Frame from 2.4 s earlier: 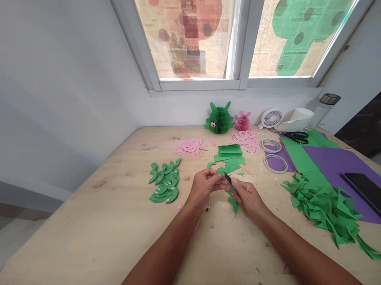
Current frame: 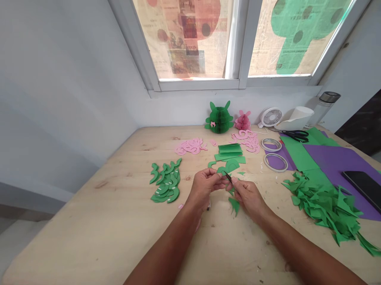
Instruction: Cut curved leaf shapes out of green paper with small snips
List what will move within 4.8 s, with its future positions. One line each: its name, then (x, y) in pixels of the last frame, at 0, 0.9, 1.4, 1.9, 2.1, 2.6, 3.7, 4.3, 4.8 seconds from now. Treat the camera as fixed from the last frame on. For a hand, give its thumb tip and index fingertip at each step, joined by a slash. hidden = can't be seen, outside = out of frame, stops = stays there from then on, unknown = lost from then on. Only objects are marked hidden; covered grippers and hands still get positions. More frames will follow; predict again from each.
small thread snips: (231, 181) (231, 181) (230, 181) (230, 181) (230, 181) (230, 180) (248, 171) stops
green paper piece with curved edges: (229, 167) (229, 168) (229, 168) (230, 170) (230, 170) (229, 169) (232, 177) stops
right hand: (233, 178)/(228, 192) (232, 178)/(228, 192) (232, 178)/(227, 193) (231, 178)/(228, 193) (231, 178)/(228, 193) (231, 179)/(228, 194) (239, 174)/(242, 182) (238, 175)/(243, 181) (237, 177)/(246, 184)

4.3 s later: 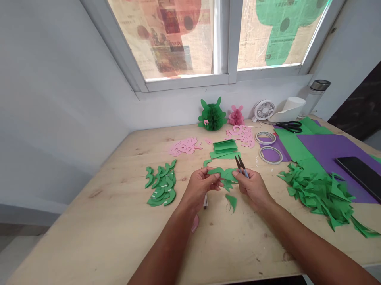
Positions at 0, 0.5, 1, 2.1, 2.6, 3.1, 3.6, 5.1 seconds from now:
small thread snips: (242, 168) (240, 168) (241, 167) (242, 165) (241, 166) (245, 164) (240, 170) (229, 177)
green paper piece with curved edges: (225, 173) (224, 175) (226, 174) (226, 174) (226, 175) (226, 170) (224, 168) (221, 163)
left hand: (223, 175)/(218, 174) (224, 176)/(221, 172) (220, 176)/(222, 168) (216, 176)/(219, 166) (216, 176)/(220, 170) (216, 171)/(216, 168) (215, 174)/(219, 171) (212, 172)/(213, 167)
right hand: (232, 171)/(238, 177) (232, 173)/(241, 180) (234, 173)/(243, 179) (234, 172)/(244, 179) (234, 172)/(243, 179) (238, 165)/(238, 171) (234, 174)/(227, 174) (230, 174)/(225, 189)

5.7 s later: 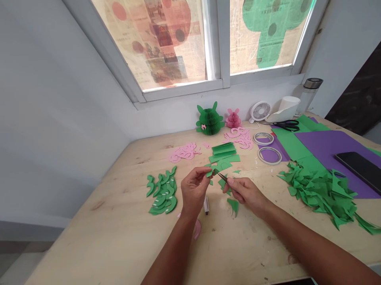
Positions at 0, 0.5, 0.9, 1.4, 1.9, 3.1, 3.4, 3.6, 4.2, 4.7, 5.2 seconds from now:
green paper piece with curved edges: (219, 168) (220, 168) (224, 169) (227, 170) (222, 166) (223, 168) stops

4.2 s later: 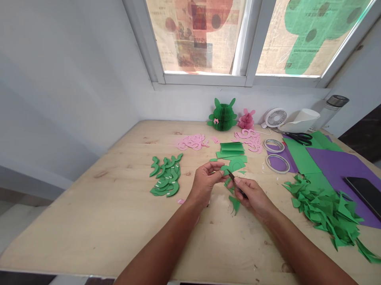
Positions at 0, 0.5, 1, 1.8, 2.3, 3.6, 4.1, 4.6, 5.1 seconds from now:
small thread snips: (235, 181) (235, 181) (234, 181) (231, 180) (252, 170) (252, 172) (252, 172) (251, 172) (254, 171)
green paper piece with curved edges: (233, 165) (233, 166) (232, 166) (230, 165) (235, 173) (234, 174) (235, 172) (233, 174) (243, 181)
left hand: (227, 172)/(225, 165) (228, 172)/(224, 166) (226, 171)/(225, 166) (225, 171)/(223, 164) (228, 177)/(228, 169) (231, 176)/(228, 175) (232, 177)/(229, 168) (232, 176)/(226, 171) (229, 176)/(228, 176)
right hand: (234, 177)/(229, 188) (234, 177)/(229, 189) (234, 178)/(229, 189) (233, 180)/(229, 191) (244, 171)/(242, 172) (243, 174)/(252, 183) (244, 174)/(252, 184) (242, 175)/(251, 185) (243, 172)/(242, 175)

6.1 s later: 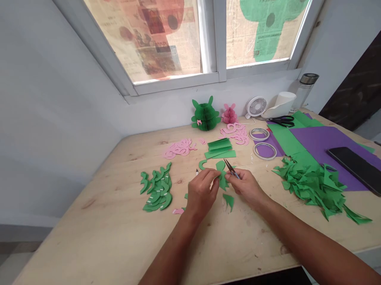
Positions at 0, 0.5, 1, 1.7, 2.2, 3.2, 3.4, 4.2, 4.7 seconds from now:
small thread snips: (232, 170) (232, 172) (230, 175) (223, 180) stops
green paper piece with curved edges: (222, 173) (220, 170) (217, 173) (204, 166) stops
left hand: (217, 179)/(223, 177) (217, 177)/(217, 170) (216, 174)/(209, 166) (204, 171)/(195, 163) (209, 171)/(198, 163) (209, 171)/(201, 166) stops
right hand: (224, 175)/(227, 180) (224, 176)/(226, 182) (221, 179)/(223, 185) (220, 184)/(223, 182) (220, 182)/(223, 181) (221, 178)/(225, 191) (221, 179)/(225, 190) (221, 181)/(224, 189) (222, 181)/(223, 187)

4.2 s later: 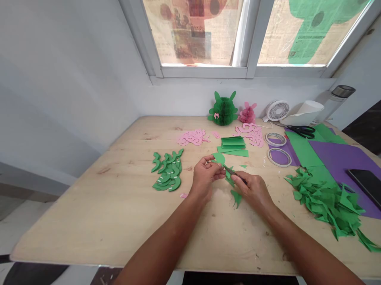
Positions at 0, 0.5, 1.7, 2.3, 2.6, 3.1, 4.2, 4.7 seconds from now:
small thread snips: (235, 174) (235, 175) (235, 175) (235, 174) (235, 174) (236, 174) (246, 170) (246, 171)
green paper piece with curved edges: (221, 161) (221, 161) (221, 160) (220, 160) (221, 160) (222, 159) (230, 164) (227, 168)
left hand: (224, 164)/(216, 158) (224, 164)/(215, 157) (224, 165)/(216, 158) (224, 165)/(216, 158) (225, 165)/(216, 157) (224, 164)/(216, 157) (231, 169)/(226, 160) (231, 168)/(226, 157)
right hand: (233, 177)/(234, 185) (233, 177)/(232, 183) (233, 177)/(234, 184) (234, 177)/(232, 182) (234, 177)/(233, 183) (234, 177)/(234, 183) (237, 173)/(239, 177) (238, 174)/(240, 179)

